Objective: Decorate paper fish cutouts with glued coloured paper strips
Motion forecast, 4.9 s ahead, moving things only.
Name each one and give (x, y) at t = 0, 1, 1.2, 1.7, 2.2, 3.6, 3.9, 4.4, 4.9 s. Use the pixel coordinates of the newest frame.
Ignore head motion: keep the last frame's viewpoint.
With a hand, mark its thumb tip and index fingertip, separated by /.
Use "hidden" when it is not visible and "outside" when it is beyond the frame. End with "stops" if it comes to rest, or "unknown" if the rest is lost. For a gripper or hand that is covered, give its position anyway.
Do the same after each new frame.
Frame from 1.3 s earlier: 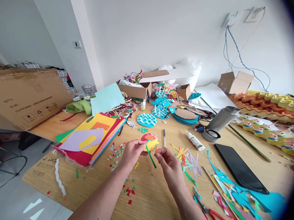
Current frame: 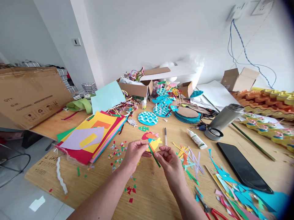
orange paper strip: (152, 150) (153, 152) (153, 152) (153, 153) (153, 153) hidden hidden hidden (156, 158)
right hand: (155, 152)/(160, 149) (155, 152)/(160, 149) (155, 152)/(159, 149) (154, 152)/(159, 149) (154, 153)/(159, 150) (153, 153)/(154, 158) (153, 153)/(154, 159) (153, 153)/(154, 160) (166, 146)/(155, 157)

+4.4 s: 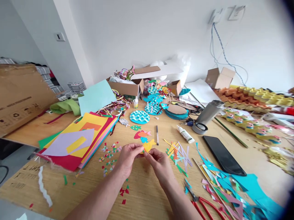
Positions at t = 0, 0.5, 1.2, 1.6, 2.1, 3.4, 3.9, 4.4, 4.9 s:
yellow paper fish cutout: (148, 146) (146, 145) (147, 146) (146, 146) (147, 146) (141, 140) (139, 140) (135, 137) (131, 134)
orange paper strip: hidden (148, 156) hidden hidden hidden hidden hidden (145, 139) (140, 134)
green paper strip: hidden (151, 161) hidden hidden hidden (155, 149) (153, 146) (150, 139) (145, 133)
red-handled scissors: (196, 199) (196, 199) (196, 199) (196, 199) (196, 199) hidden hidden (174, 181) (140, 157)
left hand: (146, 147)/(146, 148) (145, 146)/(144, 147) (147, 148)/(146, 149) (147, 148)/(145, 150) (148, 151)/(147, 152) (143, 146)/(142, 145) (141, 144)/(141, 144) (138, 142)/(136, 141) (134, 139)/(132, 139)
right hand: (144, 152)/(146, 159) (157, 144)/(147, 156) (145, 151)/(145, 157) stops

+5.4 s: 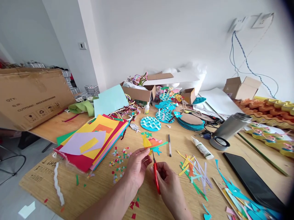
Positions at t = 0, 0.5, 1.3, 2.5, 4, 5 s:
left hand: (150, 149)/(149, 150) (153, 152)/(150, 152) (152, 150)/(151, 153) (153, 150)/(151, 152) (152, 151)/(152, 154) (153, 152)/(153, 156)

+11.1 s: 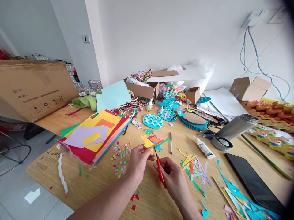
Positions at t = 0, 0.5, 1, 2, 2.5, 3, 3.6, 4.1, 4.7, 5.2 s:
yellow paper fish cutout: (147, 144) (149, 144) (148, 144) (149, 143) (145, 139) (153, 145) (164, 154) (164, 154) (163, 152) (156, 143)
green paper strip: (164, 141) (164, 143) (165, 142) (168, 145) (164, 166) stops
red-handled scissors: (158, 162) (158, 163) (159, 162) (160, 162) (157, 169) (155, 182) stops
left hand: (155, 148)/(154, 150) (156, 149)/(156, 151) (155, 149)/(155, 152) (157, 149)/(156, 152) (153, 144)/(151, 144) (161, 151)/(159, 153) (168, 162)/(165, 164) (165, 161)/(164, 165) (163, 160)/(162, 161) (160, 153)/(157, 153)
right hand: (153, 162)/(157, 168) (153, 163)/(157, 168) (153, 163)/(158, 168) (155, 162)/(159, 167) (161, 171)/(160, 173) (161, 173)/(159, 181) (167, 158)/(166, 165) (164, 160)/(164, 167) (166, 158)/(164, 163) (163, 162)/(157, 160)

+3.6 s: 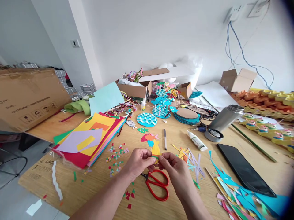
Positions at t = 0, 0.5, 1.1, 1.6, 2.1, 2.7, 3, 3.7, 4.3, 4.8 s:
yellow paper fish cutout: (156, 150) (156, 150) (155, 149) (148, 141) (152, 144) (151, 144) (150, 144) (149, 141) (153, 144) (153, 145)
green paper strip: (152, 161) (152, 161) (152, 161) (152, 161) (152, 161) (152, 161) (152, 161) (157, 153) stops
left hand: (159, 158)/(157, 161) (157, 158)/(156, 161) (155, 156)/(154, 158) (151, 150)/(149, 151) (149, 150)/(148, 153) (149, 149)/(147, 152) (149, 149)/(147, 151) (145, 146)/(144, 147) (150, 147)/(148, 148) (151, 148)/(149, 146)
right hand: (158, 155)/(159, 162) (156, 156)/(157, 163) (158, 155)/(157, 160) (157, 158)/(151, 157) (161, 160)/(156, 159) (161, 162)/(158, 163) (162, 161)/(160, 164) (162, 153)/(162, 155) (159, 154)/(159, 157) (160, 154)/(160, 152)

